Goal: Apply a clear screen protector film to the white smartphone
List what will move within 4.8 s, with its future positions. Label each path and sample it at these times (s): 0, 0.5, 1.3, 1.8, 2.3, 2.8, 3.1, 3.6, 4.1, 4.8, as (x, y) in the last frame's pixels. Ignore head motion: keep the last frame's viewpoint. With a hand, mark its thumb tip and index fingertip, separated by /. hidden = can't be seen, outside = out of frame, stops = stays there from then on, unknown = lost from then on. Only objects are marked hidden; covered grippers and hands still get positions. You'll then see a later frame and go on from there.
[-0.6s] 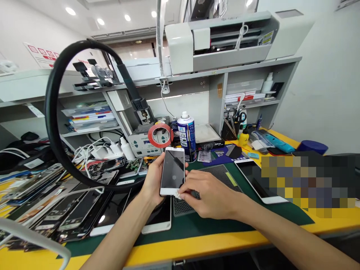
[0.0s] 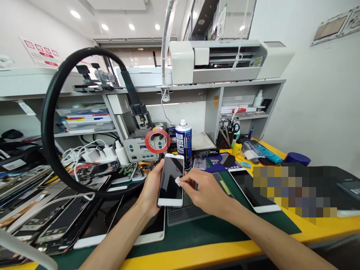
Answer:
white smartphone: (172, 181) (177, 187) (183, 193) (181, 193) (179, 182) (173, 181) (171, 178) (167, 175) (165, 173) (177, 181)
small white cleaning wipe: (178, 181) (188, 162) (187, 164) (177, 180) (164, 210) (170, 207) (176, 204) (175, 189) (174, 195) (187, 166)
left hand: (167, 160)/(179, 163) (174, 162)/(189, 171) (183, 170)/(193, 179) (179, 167)/(188, 169) (175, 165)/(188, 170) (168, 161)/(182, 164) (166, 159)/(181, 161) (158, 156)/(176, 158) (155, 155)/(175, 155) (169, 162)/(187, 165)
right hand: (184, 183)/(181, 187) (192, 165)/(190, 167) (191, 167)/(189, 168) (184, 182)/(179, 184) (170, 214)/(165, 216) (177, 208)/(173, 212) (184, 204)/(181, 210) (179, 193)/(178, 195) (178, 197)/(178, 199) (191, 169)/(190, 170)

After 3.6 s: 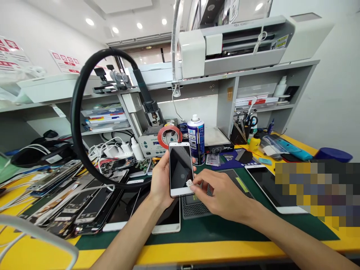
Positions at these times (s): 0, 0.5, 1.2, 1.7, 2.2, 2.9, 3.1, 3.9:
white smartphone: (181, 170) (179, 168) (190, 177) (197, 181) (201, 189) (194, 179) (192, 177) (178, 168)
small white cleaning wipe: (190, 184) (188, 190) (201, 161) (208, 155) (203, 157) (184, 187) (180, 199) (186, 190)
left hand: (171, 151)/(190, 153) (169, 150)/(188, 150) (182, 157)/(200, 161) (190, 160)/(208, 168) (199, 167)/(212, 180) (188, 160)/(199, 164) (187, 160)/(198, 163) (169, 153)/(183, 150)
right hand: (193, 188)/(193, 189) (193, 192)/(193, 194) (205, 164)/(204, 165) (210, 157)/(210, 162) (209, 160)/(204, 160) (195, 188)/(186, 189) (191, 200)/(183, 200) (192, 193)/(190, 196)

